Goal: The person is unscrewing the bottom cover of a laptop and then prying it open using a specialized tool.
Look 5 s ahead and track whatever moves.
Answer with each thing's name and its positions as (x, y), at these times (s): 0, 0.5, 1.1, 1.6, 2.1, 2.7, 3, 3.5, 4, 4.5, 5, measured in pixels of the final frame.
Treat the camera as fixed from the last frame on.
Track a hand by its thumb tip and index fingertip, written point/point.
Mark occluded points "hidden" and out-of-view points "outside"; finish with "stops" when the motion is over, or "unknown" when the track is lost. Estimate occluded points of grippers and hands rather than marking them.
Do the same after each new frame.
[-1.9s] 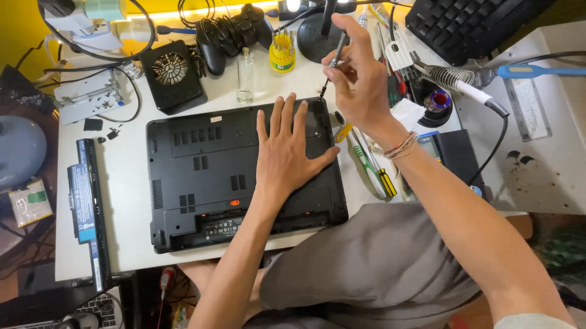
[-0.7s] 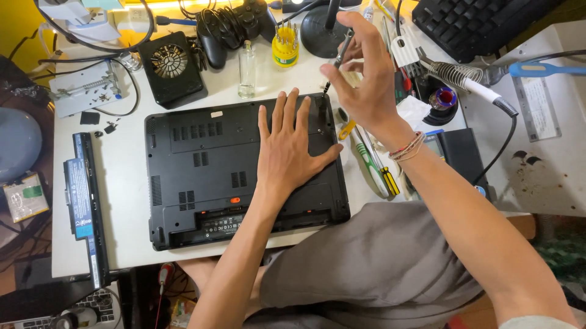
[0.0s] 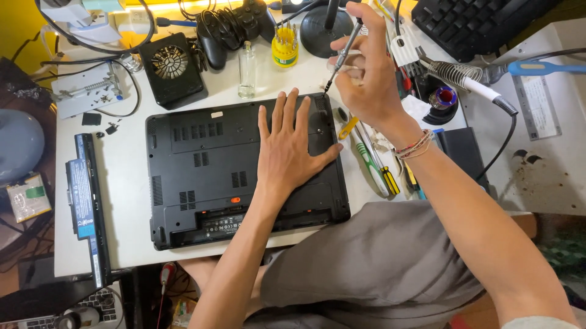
silver precision screwdriver: (343, 53) (366, 47) (343, 63) (214, 67) (100, 73) (140, 70) (221, 99) (265, 114) (238, 115) (212, 123) (199, 128)
left hand: (341, 147)/(304, 100) (339, 147)/(304, 100) (297, 120)/(295, 109) (185, 135)/(175, 129) (71, 134)/(61, 130) (116, 141)/(102, 125) (211, 156)/(195, 132) (272, 175)/(233, 128) (140, 154)/(163, 164) (101, 181)/(117, 171) (97, 169)/(130, 147)
right hand: (350, 76)/(352, 14) (364, 56)/(394, 4) (344, 79)/(370, 12) (219, 82)/(216, 7) (101, 81)/(83, 15) (140, 79)/(126, 12) (222, 110)/(219, 50) (257, 122)/(273, 76) (230, 124)/(246, 79) (211, 129)/(213, 88) (201, 133)/(191, 97)

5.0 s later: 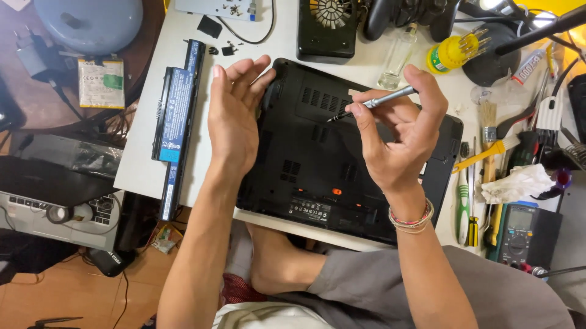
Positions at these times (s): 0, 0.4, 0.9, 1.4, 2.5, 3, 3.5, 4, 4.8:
silver precision screwdriver: (373, 103) (342, 85) (284, 83) (267, 86) (311, 32) (311, 37) (292, 47) (284, 56) (286, 57)
left hand: (215, 72)/(254, 65) (203, 47)/(256, 37) (198, 41)/(252, 31) (196, 40)/(253, 32) (197, 36)/(255, 26) stops
right hand: (358, 104)/(409, 72) (328, 92)/(381, 43) (275, 93)/(293, 55) (262, 90)/(273, 82) (320, 40)/(322, 23) (321, 43)/(321, 38) (314, 33)/(310, 25) (312, 41)/(327, 31) (313, 40)/(323, 27)

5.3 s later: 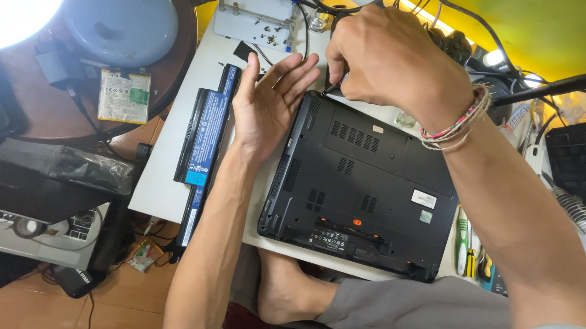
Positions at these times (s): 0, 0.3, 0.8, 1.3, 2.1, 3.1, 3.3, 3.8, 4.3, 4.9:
silver precision screwdriver: (337, 86) (333, 87) (347, 82) (344, 88) (340, 96) (327, 100) (340, 93) (377, 74) (482, 142) (473, 159)
black laptop: (363, 185) (363, 185) (363, 185) (363, 185) (363, 185) (363, 185) (363, 185) (363, 185) (372, 197) (375, 202)
left hand: (248, 58)/(302, 59) (250, 61)/(303, 61) (254, 63)/(301, 58) (256, 68)/(298, 57) (257, 67)/(301, 55) (260, 70)/(305, 55) (259, 73)/(302, 58) (264, 69)/(306, 51) (362, 167)/(364, 129) (385, 203)/(403, 135)
right hand: (359, 75)/(346, 79) (356, 75)/(347, 76) (359, 87)/(351, 77) (360, 85)/(346, 85) (356, 90)/(353, 94) (350, 92)/(362, 83) (352, 90)/(356, 88) (397, 82)/(382, 78) (492, 146)/(484, 140) (478, 166)/(470, 159)

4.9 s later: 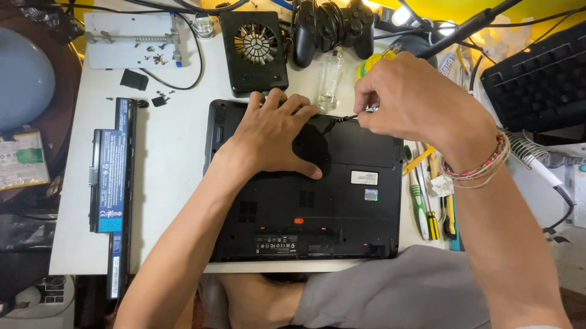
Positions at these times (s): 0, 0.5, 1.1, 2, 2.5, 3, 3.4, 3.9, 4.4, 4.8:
silver precision screwdriver: (366, 111) (352, 116) (352, 115) (352, 114) (353, 111) (350, 113) (347, 114) (351, 115) (369, 107) (385, 99)
left hand: (317, 178)/(313, 107) (318, 172)/(317, 106) (318, 172)/(317, 105) (317, 170)/(317, 105) (316, 173)/(317, 105) (316, 170)/(315, 103) (316, 170)/(316, 102) (315, 172)/(314, 104) (316, 171)/(314, 104) (316, 141)/(319, 92)
right hand: (372, 117)/(366, 112) (378, 111)/(400, 105) (361, 110)/(389, 99) (379, 102)/(401, 99) (386, 106)/(394, 103) (354, 125)/(381, 109) (361, 97)/(381, 106) (380, 97)/(377, 104) (392, 107)/(365, 86) (391, 111)/(390, 79)

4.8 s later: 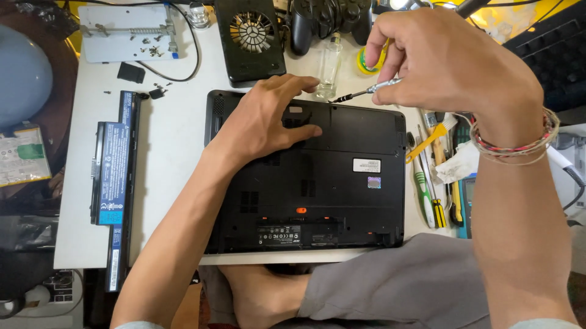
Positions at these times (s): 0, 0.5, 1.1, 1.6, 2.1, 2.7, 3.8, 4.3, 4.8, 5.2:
silver precision screwdriver: (380, 86) (315, 66) (223, 42) (286, 48) (442, 127) (424, 122) hidden (417, 117) (456, 129) (450, 121)
left hand: (314, 133)/(315, 84) (255, 103)/(259, 71) (146, 70)/(130, 59) (228, 78)/(228, 70) (378, 170)/(377, 124) (397, 169)/(389, 117) (399, 167)/(390, 115) (399, 160)/(377, 119) (399, 133)/(404, 122) (422, 131)/(428, 124)
right hand: (386, 97)/(383, 66) (328, 81)/(330, 49) (228, 57)/(223, 29) (287, 60)/(288, 48) (460, 131)/(457, 123) (441, 125)/(436, 118) (422, 119)/(434, 108) (444, 123)/(434, 119) (455, 136)/(454, 132) (462, 133)/(451, 131)

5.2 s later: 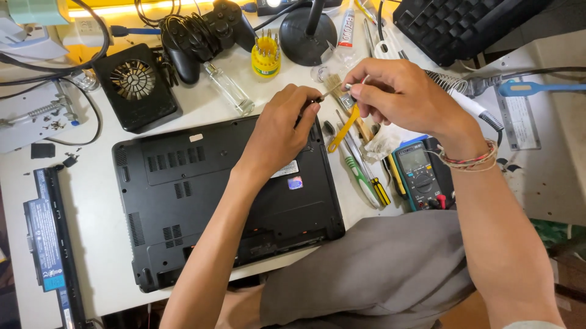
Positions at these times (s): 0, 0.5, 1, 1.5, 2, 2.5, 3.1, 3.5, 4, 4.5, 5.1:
silver precision screwdriver: (342, 86) (346, 106) (336, 117) (326, 124) (348, 146) (358, 144) (344, 146) (338, 145) (338, 146) (315, 152) (319, 148)
left hand: (317, 108)/(320, 98) (306, 111)/(314, 104) (312, 113)/(320, 116) (313, 120)/(320, 127) (301, 175)/(293, 144) (312, 174)/(290, 139) (320, 171)/(290, 129) stops
right hand: (358, 94)/(350, 95) (357, 111)/(340, 112) (349, 119)/(340, 132) (328, 124)/(340, 147) (362, 155)/(349, 151) (355, 149)/(360, 145) (354, 148)/(354, 144) (350, 142)/(353, 137) (351, 142)/(354, 137) (337, 143)/(349, 135) (342, 132)/(345, 128)

